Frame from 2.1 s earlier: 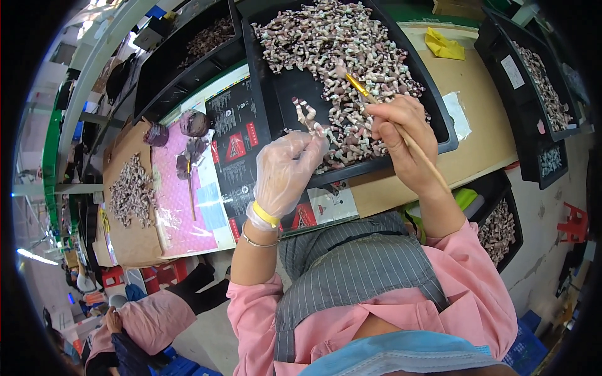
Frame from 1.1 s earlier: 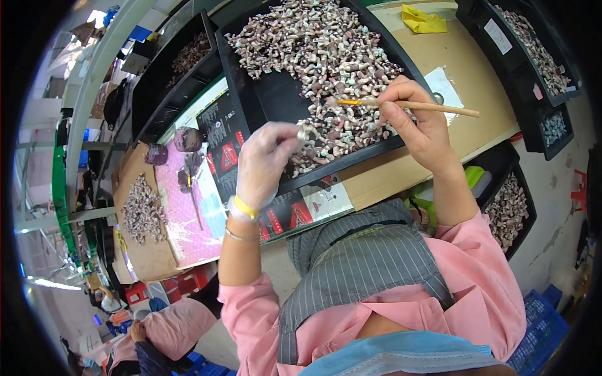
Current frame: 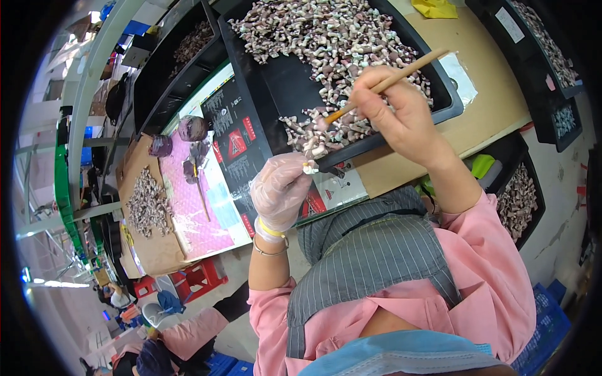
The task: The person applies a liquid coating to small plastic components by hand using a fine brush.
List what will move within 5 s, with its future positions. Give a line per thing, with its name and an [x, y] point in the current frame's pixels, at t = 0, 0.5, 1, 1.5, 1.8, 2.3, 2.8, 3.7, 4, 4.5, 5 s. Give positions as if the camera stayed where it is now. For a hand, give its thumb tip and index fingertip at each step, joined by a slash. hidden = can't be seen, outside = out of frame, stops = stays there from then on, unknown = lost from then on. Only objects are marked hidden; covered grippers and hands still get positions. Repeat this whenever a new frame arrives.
wooden-handled brush with gold ferrule: [382, 87] [396, 91] [393, 82] [382, 80] [385, 104] [406, 96] [394, 112] [388, 109] [397, 80] [456, 63] [440, 57]
small white and mauve plastic figurine: [309, 164] [284, 138] [301, 136] [302, 139] [300, 138] [307, 139] [312, 147] [306, 149] [264, 132] [203, 82] hidden
left hand: [306, 169]/[305, 165] [290, 145]/[269, 119] [297, 155]/[287, 139] [298, 154]/[291, 140] [298, 149]/[285, 138] [304, 155]/[288, 147] [309, 169]/[312, 158] [303, 164]/[303, 157] [258, 148]/[246, 143] [202, 94]/[202, 90] [298, 95]/[299, 83]
right hand: [357, 96]/[354, 93] [396, 88]/[380, 88] [364, 93]/[362, 96] [359, 89]/[351, 92] [365, 107]/[357, 108] [372, 103]/[374, 96] [353, 122]/[361, 120] [351, 123]/[355, 118] [373, 84]/[372, 82] [439, 55]/[435, 51] [419, 52]/[415, 47]

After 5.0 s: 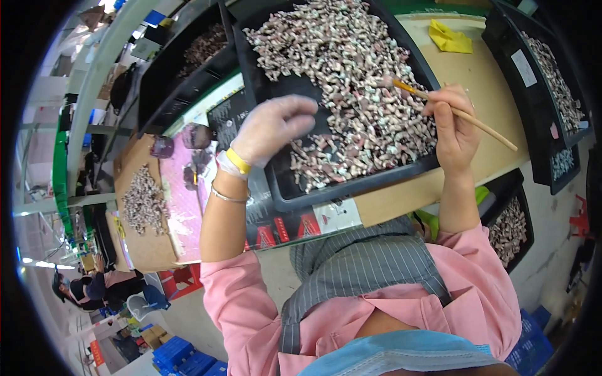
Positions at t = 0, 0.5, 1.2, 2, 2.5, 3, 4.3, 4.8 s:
wooden-handled brush with gold ferrule: [451, 110] [454, 112] [412, 134] [409, 134] [386, 154] [391, 164] [417, 152] [378, 180]
small white and mauve plastic figurine: hidden hidden [326, 163] [314, 167] [312, 172] [306, 175] [273, 151] [290, 158]
left hand: [308, 124]/[310, 111] [329, 155]/[328, 147] [323, 177]/[325, 163] [309, 181]/[309, 165] [307, 179]/[302, 170] [301, 189]/[306, 177] [272, 161]/[291, 148] [291, 172]/[297, 155]
right hand: [432, 102]/[429, 96] [437, 109]/[431, 99] [394, 142]/[383, 136] [383, 140]/[375, 136] [354, 165]/[356, 162] [350, 169]/[356, 168] [395, 148]/[391, 144] [345, 178]/[345, 175]

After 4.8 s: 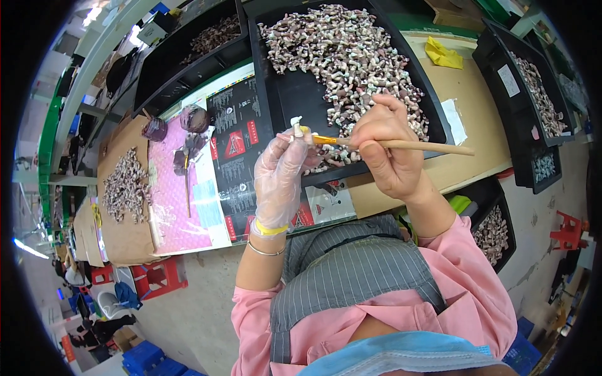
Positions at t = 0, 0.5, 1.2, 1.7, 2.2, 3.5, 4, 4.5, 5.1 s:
wooden-handled brush with gold ferrule: [389, 144] [407, 136] [391, 148] [389, 169] [407, 134] [398, 154] [404, 147] [410, 136] [400, 141]
small white and mauve plastic figurine: [297, 132] [302, 131] [296, 139] [294, 137] [299, 144] [318, 152] [319, 151] [320, 156] [315, 150]
left hand: [298, 143]/[303, 131] [296, 143]/[302, 128] [302, 148]/[294, 140] [288, 146]/[290, 138] [296, 154]/[294, 146] [308, 171]/[316, 157] [304, 174]/[314, 160] [311, 177]/[321, 162] [306, 175]/[316, 159]
right hand: [359, 141]/[359, 138] [370, 134]/[375, 132] [354, 144]/[357, 144] [358, 164]/[358, 150] [379, 130]/[376, 127] [363, 158]/[360, 152] [373, 151]/[372, 151] [376, 134]/[378, 135] [368, 131]/[371, 132]

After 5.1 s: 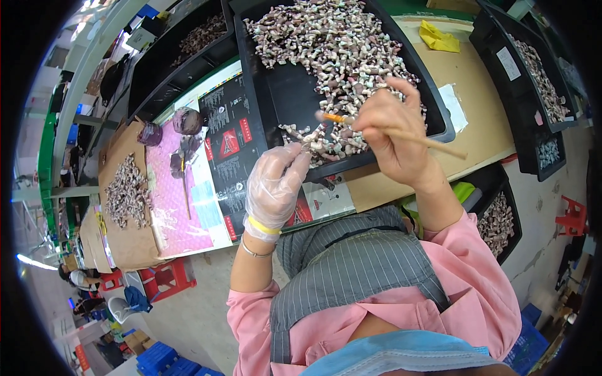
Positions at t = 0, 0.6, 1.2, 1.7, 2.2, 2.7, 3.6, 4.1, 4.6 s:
wooden-handled brush with gold ferrule: [392, 132] [397, 95] [412, 89] [265, 86] [199, 103] [202, 102] [192, 102] [185, 137] [198, 142]
small white and mauve plastic figurine: [306, 145] [265, 101] hidden hidden hidden hidden hidden hidden hidden
left hand: [299, 171]/[307, 154] [264, 115]/[243, 95] [225, 92]/[224, 80] [244, 152]/[245, 142] [232, 154]/[232, 146] [232, 154]/[230, 148] [231, 152]/[230, 144] stops
right hand: [357, 123]/[361, 123] [373, 91]/[373, 89] [396, 85]/[392, 81] [268, 95]/[253, 101] [197, 109]/[194, 110] [199, 113]/[196, 111] [190, 109]/[189, 107] [188, 145]/[181, 142] [199, 153]/[196, 149]

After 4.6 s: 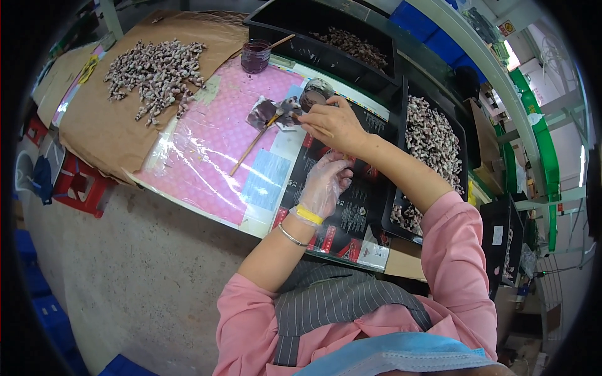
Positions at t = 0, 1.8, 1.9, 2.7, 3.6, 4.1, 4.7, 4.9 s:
wooden-handled brush with gold ferrule: [315, 120] [462, 234] [461, 234] [461, 224] [466, 231] [465, 232] [463, 228] [469, 225]
small white and mauve plastic figurine: hidden [413, 191] [413, 191] [408, 197] [412, 197] [408, 209] stops
left hand: [344, 160]/[344, 153] [412, 199]/[410, 188] [413, 198]/[410, 183] [404, 208]/[414, 180] [407, 207]/[411, 183] [403, 212]/[409, 209] [397, 215]/[408, 215] [394, 212]/[407, 211]
right hand: [305, 128]/[303, 121] [466, 235]/[462, 230] [465, 235]/[460, 229] [460, 221]/[451, 216] [460, 226]/[456, 223] [465, 229]/[457, 227] [461, 222]/[454, 220] [464, 220]/[457, 219]

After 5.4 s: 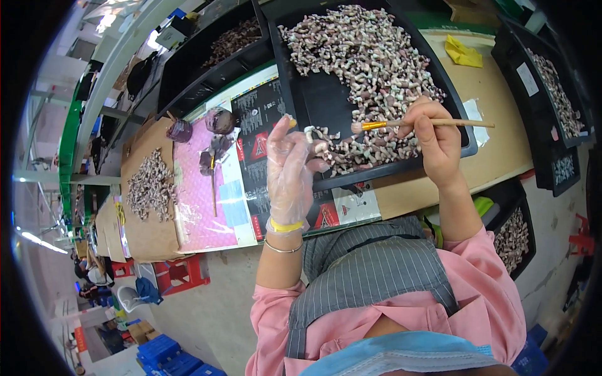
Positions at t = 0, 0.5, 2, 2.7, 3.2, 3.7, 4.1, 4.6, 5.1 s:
wooden-handled brush with gold ferrule: [422, 122] [422, 126] [413, 130] [458, 112] [477, 88] [488, 94] [447, 89] [429, 91] [427, 92]
small white and mauve plastic figurine: [313, 142] [333, 136] [335, 140] hidden hidden hidden hidden hidden hidden
small white and mauve plastic figurine: hidden hidden hidden hidden hidden hidden [325, 103] [340, 116] [330, 111]
left hand: [306, 144]/[289, 119] [336, 151]/[297, 109] [326, 155]/[334, 144] [245, 38]/[245, 26] [378, 137]/[381, 120] [362, 121]/[358, 117] [315, 114]/[319, 110] [328, 129]/[329, 121] [319, 121]/[319, 118]
right hand: [420, 119]/[407, 121] [397, 130]/[395, 127] [383, 136]/[387, 136] [450, 102]/[448, 107] [472, 81]/[465, 84] [485, 86]/[477, 91] [448, 84]/[436, 84] [414, 89]/[408, 89] [405, 88]/[405, 91]

